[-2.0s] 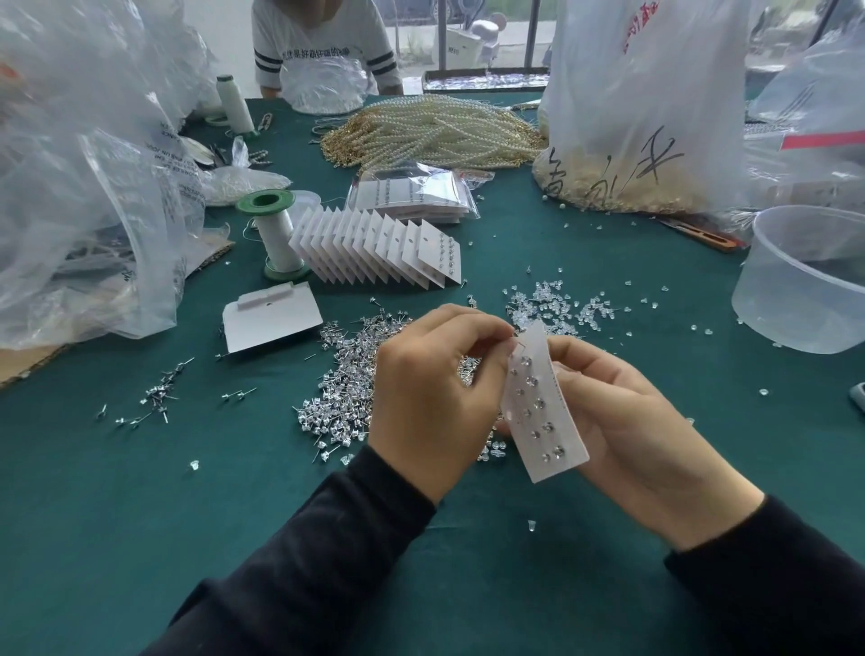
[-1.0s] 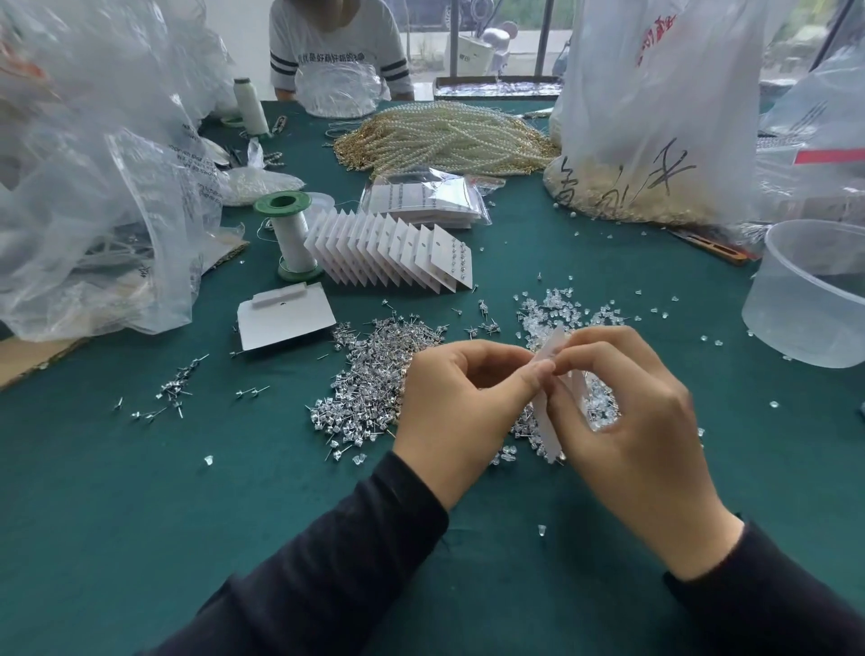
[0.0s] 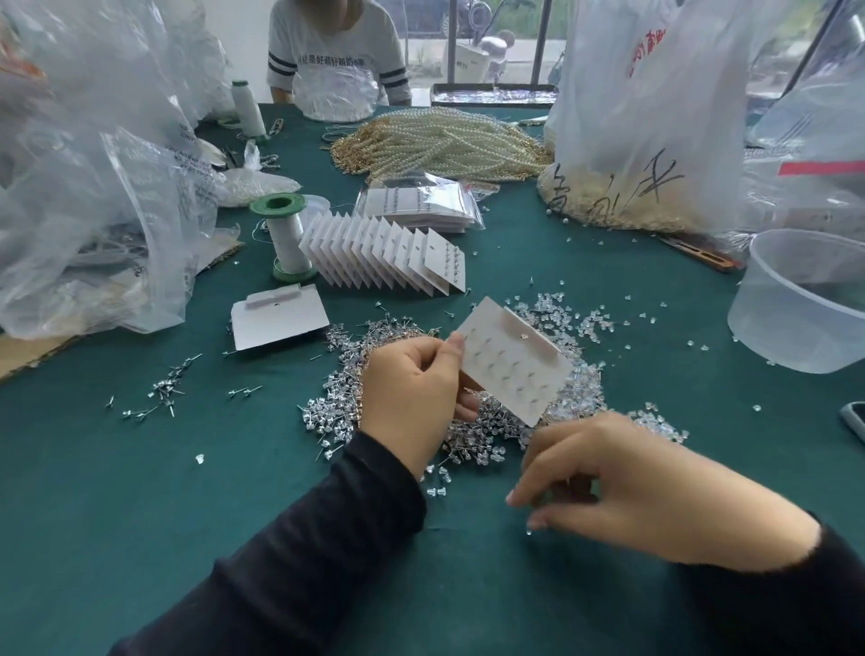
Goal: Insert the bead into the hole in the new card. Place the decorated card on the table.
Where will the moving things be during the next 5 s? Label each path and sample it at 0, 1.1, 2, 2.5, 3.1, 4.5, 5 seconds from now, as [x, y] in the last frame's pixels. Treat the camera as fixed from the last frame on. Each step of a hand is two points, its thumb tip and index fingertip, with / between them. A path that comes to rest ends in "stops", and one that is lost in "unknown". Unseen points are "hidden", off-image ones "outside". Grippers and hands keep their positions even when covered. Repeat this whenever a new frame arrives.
white earring card filled with studs: [512, 361] [549, 401] [556, 418] [552, 421] [545, 421] [577, 373] [461, 233]
clear earring back: [528, 530] [545, 364] [536, 376] [530, 380] [527, 371] hidden hidden
left hand: [455, 331]/[471, 365] [514, 359]/[510, 399] [526, 374]/[514, 411] [521, 371]/[513, 412] [515, 356]/[504, 402] [536, 403]/[538, 379] [454, 232]/[442, 230]
right hand: [520, 522]/[507, 516] [540, 368]/[543, 369] [543, 384]/[536, 383] [539, 388]/[529, 388] [529, 379]/[528, 374] [629, 339]/[544, 319] [599, 341]/[585, 335]

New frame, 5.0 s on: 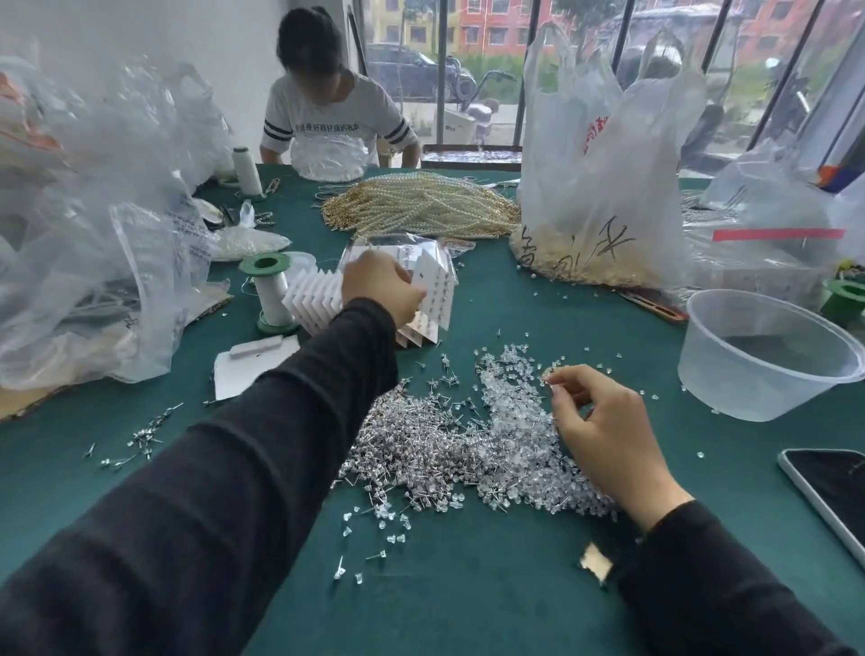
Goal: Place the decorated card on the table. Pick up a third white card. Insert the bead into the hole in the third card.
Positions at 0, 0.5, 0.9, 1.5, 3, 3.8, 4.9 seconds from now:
white earring card filled with studs: [430, 291] [429, 311] stops
blank white earring card: [253, 368] [253, 368] [270, 363] [270, 358] [530, 402] [535, 404] [542, 402]
left hand: [423, 291]/[413, 288] [391, 300]/[389, 298] [279, 387]/[278, 365] [272, 368]/[273, 369] [442, 410]/[443, 409] [459, 435]/[456, 434] [453, 440]/[463, 438]
right hand: [553, 391]/[540, 385] [568, 382]/[554, 377] [566, 388]/[552, 381] [566, 397]/[549, 392] [569, 373]/[570, 372] [573, 373]/[571, 372] [578, 372]/[579, 371]

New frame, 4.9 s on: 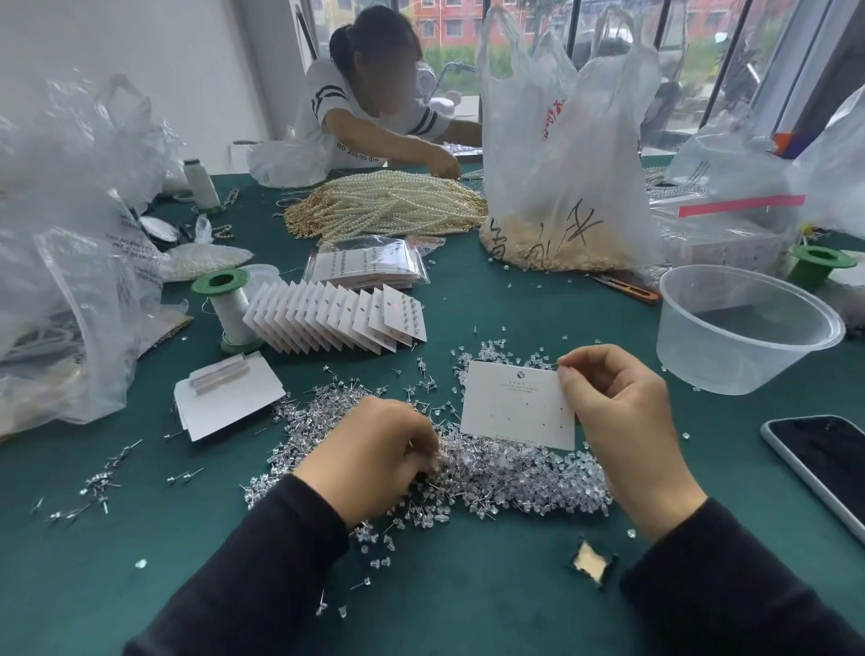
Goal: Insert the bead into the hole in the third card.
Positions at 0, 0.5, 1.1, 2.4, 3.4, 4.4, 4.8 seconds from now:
blank white earring card: [519, 404] [528, 395] [528, 404] [519, 424] [500, 422] [472, 400] [449, 392]
small bunch of silver studs: [432, 463] [467, 528] [497, 578] [488, 577] stops
left hand: [434, 449]/[444, 446] [480, 530]/[490, 535] outside/[514, 626] [467, 423]/[470, 424] [443, 435]/[459, 431] [493, 454]/[498, 455] [459, 426]/[462, 436]
right hand: [556, 365]/[557, 365] [569, 356]/[566, 357] [565, 361]/[563, 361] [560, 387]/[554, 380] [543, 404]/[531, 406] [496, 429]/[500, 432] [538, 437]/[543, 438]

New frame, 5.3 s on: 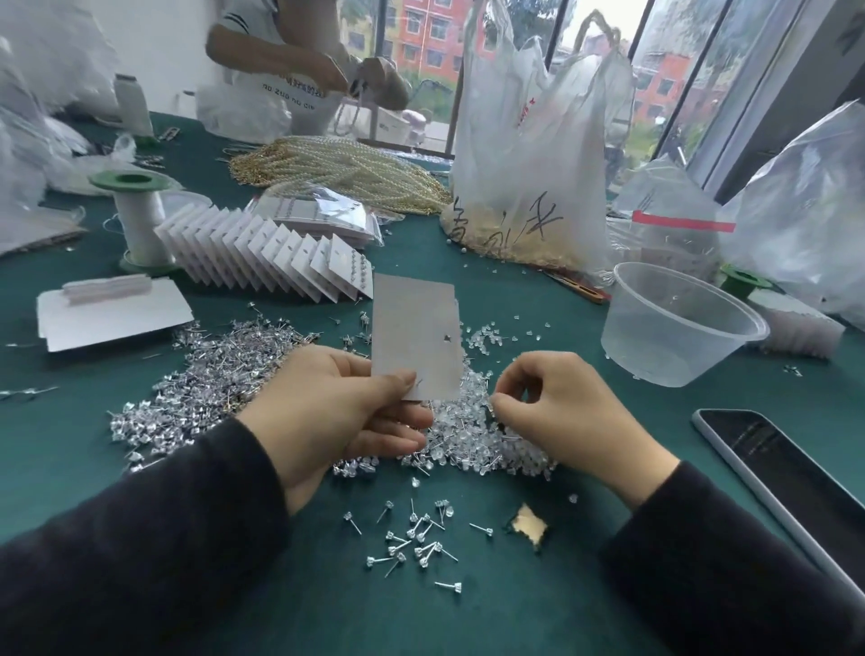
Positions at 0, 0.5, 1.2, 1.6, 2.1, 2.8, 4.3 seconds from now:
blank white earring card: [416, 338] [408, 346] [404, 342] [405, 344] [402, 338] [396, 327] [422, 331]
left hand: [418, 377]/[418, 397] [409, 378]/[410, 401] [400, 371]/[403, 397] [404, 375]/[406, 401] [398, 370]/[400, 395] [396, 360]/[394, 389] [421, 369]/[419, 403]
right hand: [493, 397]/[493, 407] [494, 369]/[492, 376] [473, 393]/[466, 386] [458, 412]/[459, 413] [492, 450]/[481, 423] [508, 414]/[513, 415] [423, 386]/[416, 384]

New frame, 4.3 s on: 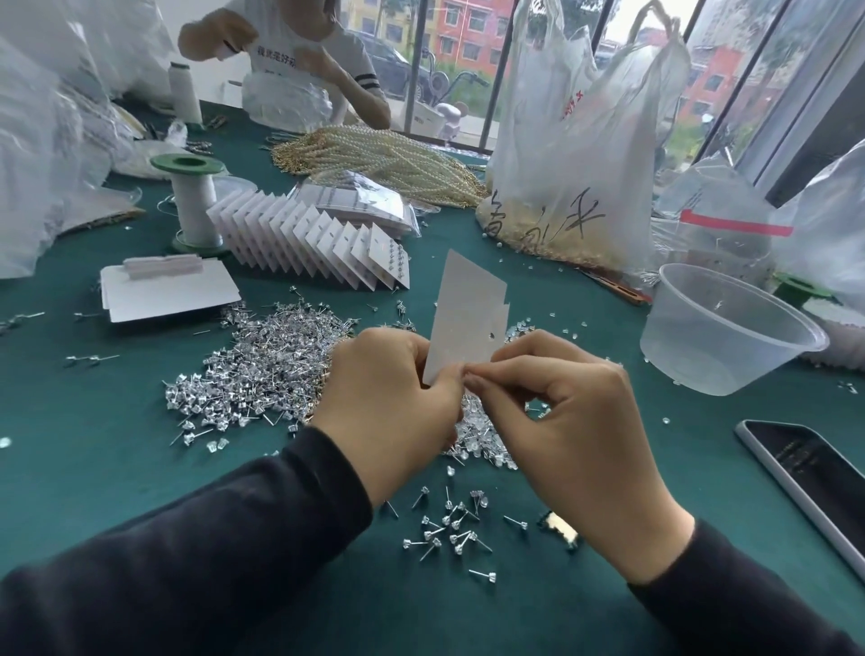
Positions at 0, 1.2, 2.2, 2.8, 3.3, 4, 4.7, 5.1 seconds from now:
blank white earring card: [466, 321] [470, 305] [469, 305] [477, 315] [555, 337] [491, 350] stops
silver rhinestone stud: hidden hidden hidden hidden [552, 369] [526, 339] stops
silver rhinestone stud: hidden hidden [422, 496] [422, 496] [434, 495] [492, 329] [499, 345] hidden
left hand: [463, 359]/[459, 393] [460, 345]/[435, 385] [464, 347]/[476, 381] [522, 341]/[488, 393] [438, 483]/[459, 479] [489, 319]/[489, 320] [496, 338]/[491, 342] [508, 380]/[490, 339]
right hand: [465, 375]/[459, 374] [471, 367]/[465, 363] [474, 367]/[475, 373] [483, 374]/[483, 376] [590, 321]/[572, 312] [557, 369]/[484, 331] [544, 362]/[477, 335] [538, 351]/[501, 336]

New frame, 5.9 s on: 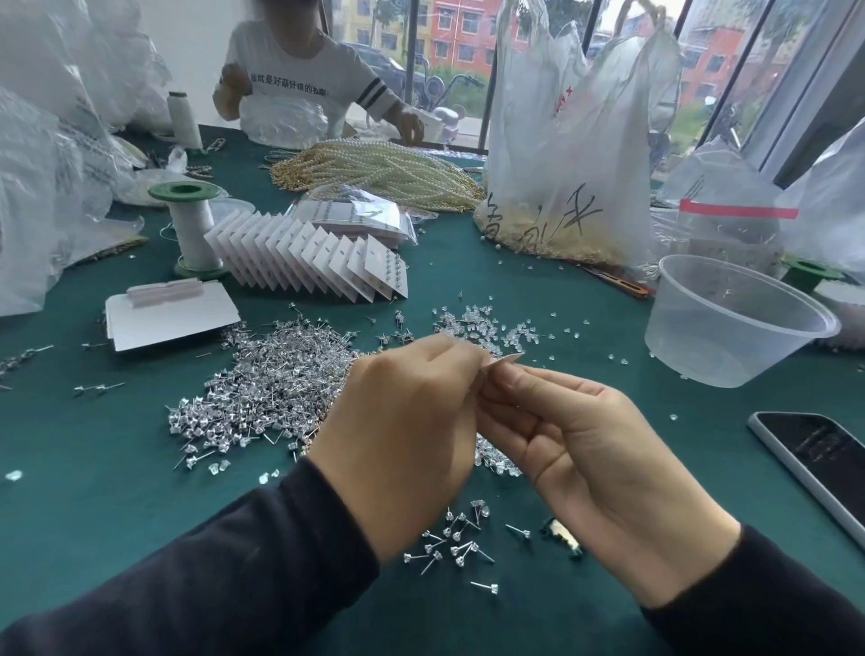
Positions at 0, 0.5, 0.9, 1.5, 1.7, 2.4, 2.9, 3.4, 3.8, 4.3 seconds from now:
blank white earring card: [489, 364] [492, 363] [472, 352] [495, 337] [490, 342] [449, 380] [464, 397] stops
left hand: [460, 390]/[482, 384] [468, 390]/[486, 384] [485, 336]/[502, 338] [543, 369]/[520, 346] [513, 343]/[515, 357] [437, 334]/[442, 370] [459, 336]/[451, 383] [473, 351]/[454, 386] [475, 342]/[438, 394] [466, 340]/[434, 385]
right hand: [492, 384]/[471, 380] [493, 387]/[476, 384] [477, 373]/[486, 353] [507, 349]/[506, 344] [507, 349]/[508, 346] [568, 396]/[567, 410] [495, 359]/[495, 357] [478, 362]/[478, 363] [472, 366]/[471, 367] [480, 367]/[475, 367]

